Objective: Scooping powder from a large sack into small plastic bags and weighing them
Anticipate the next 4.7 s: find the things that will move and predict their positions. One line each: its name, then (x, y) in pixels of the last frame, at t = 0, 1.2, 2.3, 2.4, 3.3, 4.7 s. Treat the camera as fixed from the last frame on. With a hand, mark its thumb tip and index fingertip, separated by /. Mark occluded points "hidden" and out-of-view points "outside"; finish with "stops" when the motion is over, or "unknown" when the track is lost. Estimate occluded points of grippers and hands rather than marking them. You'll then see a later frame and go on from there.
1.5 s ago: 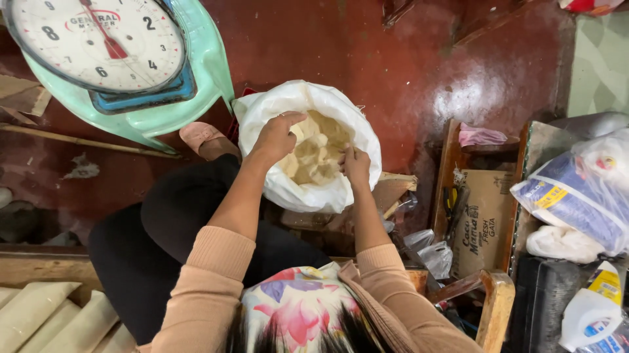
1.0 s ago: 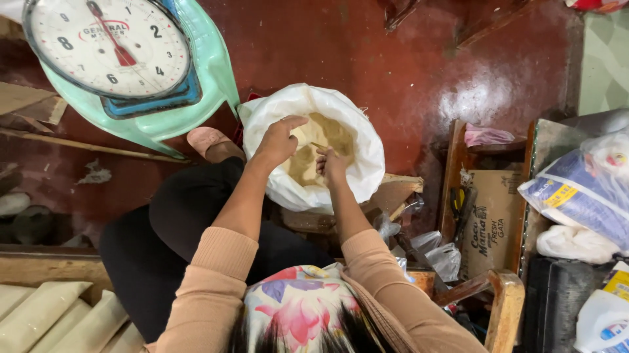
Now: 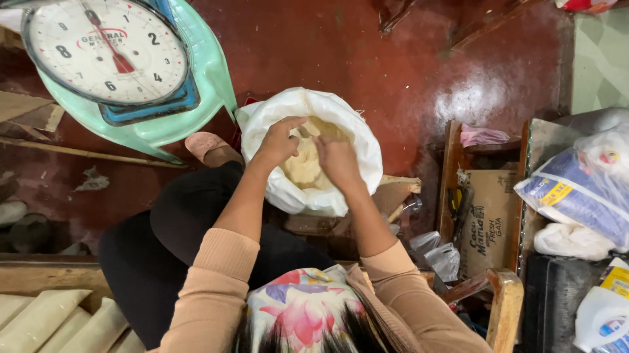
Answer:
gold metal spoon: (311, 135) (304, 171) (313, 132) (315, 127) hidden (318, 122)
right hand: (316, 138)/(319, 143) (307, 165)/(304, 168) (316, 134)/(320, 138) (320, 130)/(325, 136) (310, 150)/(311, 155) (328, 129)/(330, 134)

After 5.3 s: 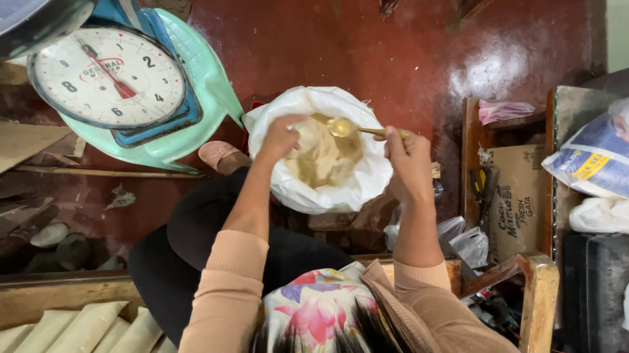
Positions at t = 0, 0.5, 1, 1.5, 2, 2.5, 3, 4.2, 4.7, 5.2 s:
gold metal spoon: (366, 130) (346, 148) (334, 158) (353, 137) (317, 123) (368, 135) (372, 139) hidden hidden hidden
small clear plastic bag of powder: (307, 135) (307, 133) (306, 132) (303, 131) (308, 133) (315, 137) (311, 133) (327, 139) (350, 139) (384, 139)
left hand: (294, 136)/(307, 116) (293, 134)/(305, 111) (297, 131)/(310, 115) (296, 134)/(308, 110) (299, 132)/(311, 111) (311, 138)/(308, 112) (314, 118)/(313, 124) (337, 137)/(336, 138) (384, 138)/(393, 140) (404, 141)/(412, 137)
right hand: (383, 129)/(379, 157) (323, 161)/(321, 165) (335, 154)/(333, 160) (376, 126)/(374, 141) (322, 130)/(328, 134) (389, 135)/(386, 142) (394, 135)/(386, 144) (322, 157)/(321, 119) (355, 114)/(341, 94) (415, 89)/(411, 85)

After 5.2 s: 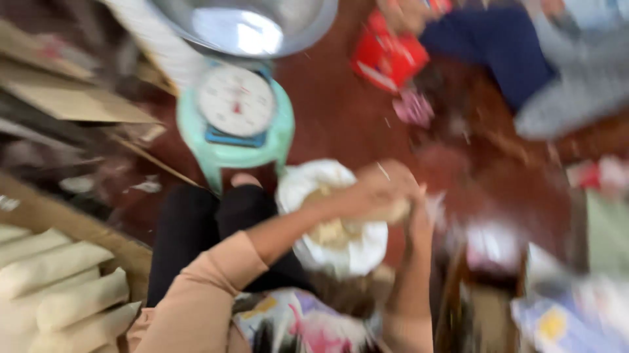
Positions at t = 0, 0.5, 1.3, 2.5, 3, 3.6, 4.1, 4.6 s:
small clear plastic bag of powder: (385, 210) (405, 224) (395, 212) (366, 217) (399, 188) outside outside outside
left hand: (400, 205)/(406, 206) (333, 192)/(342, 180) (356, 212)/(350, 204) (362, 242)/(363, 208) (360, 215)/(355, 180) (314, 235)/(309, 231) (308, 231)/(304, 229) (305, 232)/(300, 229)
right hand: (417, 188)/(415, 188) (481, 240)/(450, 242) (463, 232)/(430, 232) (368, 188)/(376, 169) (421, 167)/(416, 155) outside outside outside

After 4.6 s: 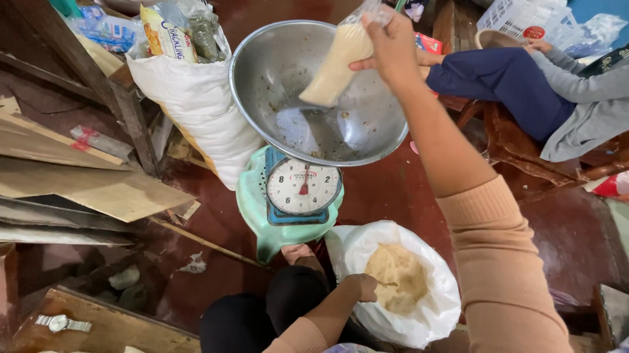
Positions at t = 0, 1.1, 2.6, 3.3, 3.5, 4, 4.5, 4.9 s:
gold metal spoon: (384, 284) (377, 286) (384, 294) (386, 283) (400, 282) (422, 275) (444, 263) (460, 214)
small clear plastic bag of powder: (337, 64) (318, 128) (287, 152) (317, 126) (311, 123) (311, 114) stops
left hand: (373, 298)/(367, 296) (373, 304)/(370, 295) (374, 272)/(374, 263) (370, 172)/(361, 164) (350, 151)/(330, 162) (319, 150)/(344, 141) (333, 157)/(349, 149) (342, 154)/(346, 148)
right hand: (364, 17)/(359, 18) (351, 151)/(353, 154) (387, 294)/(388, 289) (397, 275)/(389, 277) (416, 280)/(408, 279) (450, 275)/(437, 276) (482, 265)/(465, 265) (522, 208)/(492, 208)

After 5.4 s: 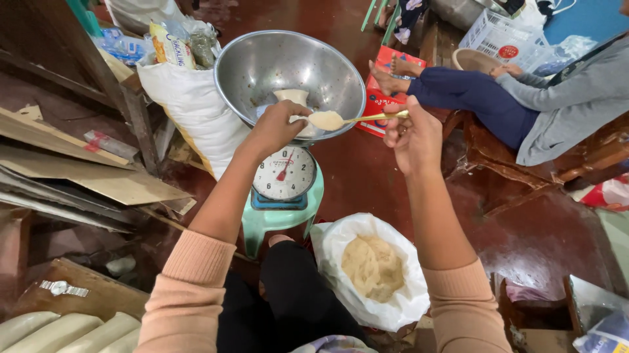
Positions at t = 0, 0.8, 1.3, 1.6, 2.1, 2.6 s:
gold metal spoon: (361, 119) (327, 98) (333, 85) (346, 111) (410, 190) (427, 244)
small clear plastic bag of powder: (295, 106) (314, 107) (312, 103) (308, 121) (303, 129) (295, 114)
left hand: (304, 124)/(310, 115) (301, 101)/(320, 89) (291, 84)/(323, 70) (289, 103)/(322, 91) (284, 124)/(317, 107) (310, 133)/(313, 124)
right hand: (412, 97)/(388, 106) (329, 71)/(332, 89) (332, 42)/(343, 71) (388, 65)/(377, 82) (469, 176)/(444, 186) (439, 226)/(424, 235)

